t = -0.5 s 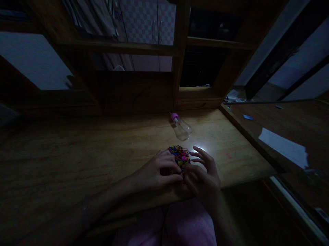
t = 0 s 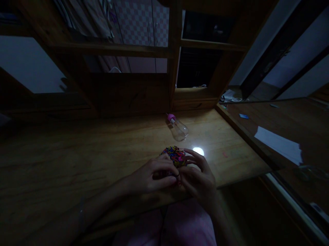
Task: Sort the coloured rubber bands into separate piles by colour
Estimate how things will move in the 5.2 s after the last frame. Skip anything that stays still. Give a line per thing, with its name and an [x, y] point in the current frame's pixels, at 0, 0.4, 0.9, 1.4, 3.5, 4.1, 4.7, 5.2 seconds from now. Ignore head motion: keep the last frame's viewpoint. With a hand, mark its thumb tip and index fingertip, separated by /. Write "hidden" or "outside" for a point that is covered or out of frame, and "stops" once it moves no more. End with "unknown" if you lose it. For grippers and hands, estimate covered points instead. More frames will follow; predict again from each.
black rubber band: hidden [177, 153] [169, 152] [159, 151] [86, 146] [85, 144] [83, 141] [83, 141]
left hand: [177, 181]/[178, 182] [170, 170]/[184, 158] [168, 162]/[176, 149] [154, 156]/[161, 155] [93, 147]/[90, 145] [85, 131]/[85, 131] [162, 158]/[168, 151] [167, 167]/[175, 159]
right hand: [183, 174]/[179, 172] [197, 163]/[193, 167] [197, 162]/[192, 168] [196, 164]/[191, 171] [194, 165]/[189, 170] [195, 164]/[191, 170] [196, 161]/[191, 163] [186, 169]/[180, 160]

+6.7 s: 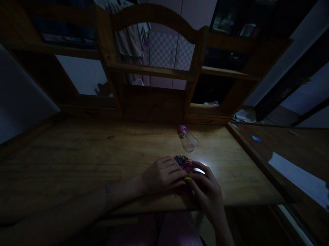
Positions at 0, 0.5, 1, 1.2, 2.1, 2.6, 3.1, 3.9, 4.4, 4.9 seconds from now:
yellow rubber band: [187, 178] [188, 179] [179, 167] [146, 140] hidden hidden hidden hidden hidden hidden
left hand: [184, 183]/[187, 176] [182, 180]/[186, 179] [176, 169]/[177, 166] [146, 144]/[145, 143] [142, 134]/[143, 135] [148, 141]/[149, 141] stops
right hand: [191, 179]/[188, 177] [191, 180]/[188, 179] [194, 179]/[193, 179] [195, 178]/[195, 179] [198, 178]/[197, 179] [192, 177]/[190, 176] [194, 176]/[190, 165] [196, 174]/[194, 165] [197, 174]/[194, 172] [193, 175]/[188, 167]

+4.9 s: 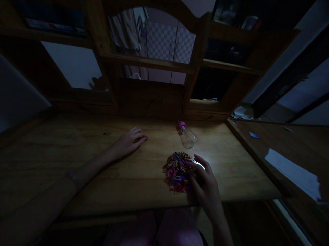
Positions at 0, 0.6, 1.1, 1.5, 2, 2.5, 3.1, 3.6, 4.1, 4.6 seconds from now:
right hand: [193, 172]/[188, 164] [192, 172]/[193, 172] [196, 171]/[197, 166] [192, 172]/[190, 165] [199, 169]/[198, 169] [200, 169]/[200, 169] [197, 172]/[195, 169] [197, 171]/[197, 169] [197, 171]/[196, 171] [198, 172]/[198, 169]

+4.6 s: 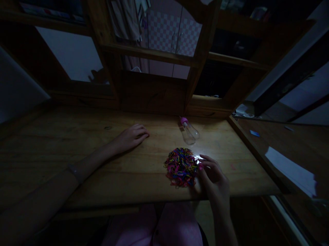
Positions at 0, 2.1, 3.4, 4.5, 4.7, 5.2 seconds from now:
pink rubber band: [201, 165] [96, 158] stops
right hand: [200, 168]/[200, 165] [217, 161]/[214, 157] [213, 159]/[209, 160] stops

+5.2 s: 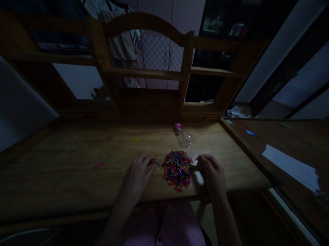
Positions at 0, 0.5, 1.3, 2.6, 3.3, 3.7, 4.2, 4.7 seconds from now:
blue rubber band: [158, 163] [135, 161] stops
orange-red rubber band: [178, 189] [178, 189] [179, 190] [161, 165] [163, 143] stops
left hand: [155, 164]/[155, 162] [133, 161]/[131, 162] [178, 188]/[179, 189] [162, 164]/[162, 167] [171, 173]/[172, 173] [168, 185]/[171, 187] [164, 178]/[167, 175] [160, 177]/[163, 175]
right hand: [203, 158]/[200, 159] [203, 158]/[199, 160] [203, 158]/[200, 160] [202, 158]/[199, 160] [202, 159]/[198, 161] [199, 177]/[197, 176] [189, 184]/[185, 177] [195, 181]/[194, 178]

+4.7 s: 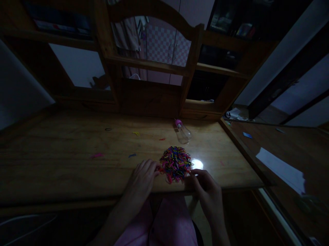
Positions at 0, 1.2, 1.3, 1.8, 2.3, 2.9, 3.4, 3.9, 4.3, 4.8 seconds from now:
red rubber band: [188, 175] [168, 171] [166, 168] [161, 136] [163, 136] stops
left hand: [157, 170]/[160, 169] [167, 171]/[167, 170] [162, 167]/[163, 165] [156, 165]/[163, 166] [159, 167]/[165, 171] [161, 165]/[161, 166] [177, 159]/[180, 153] [175, 156]/[176, 154] [174, 153]/[175, 152] [172, 153]/[175, 150]
right hand: [192, 176]/[192, 174] [173, 173]/[170, 173] [171, 168]/[169, 167] [162, 136]/[161, 135] [164, 136]/[162, 136] [196, 149]/[193, 148] [195, 160]/[192, 167] [194, 160]/[192, 171] stops

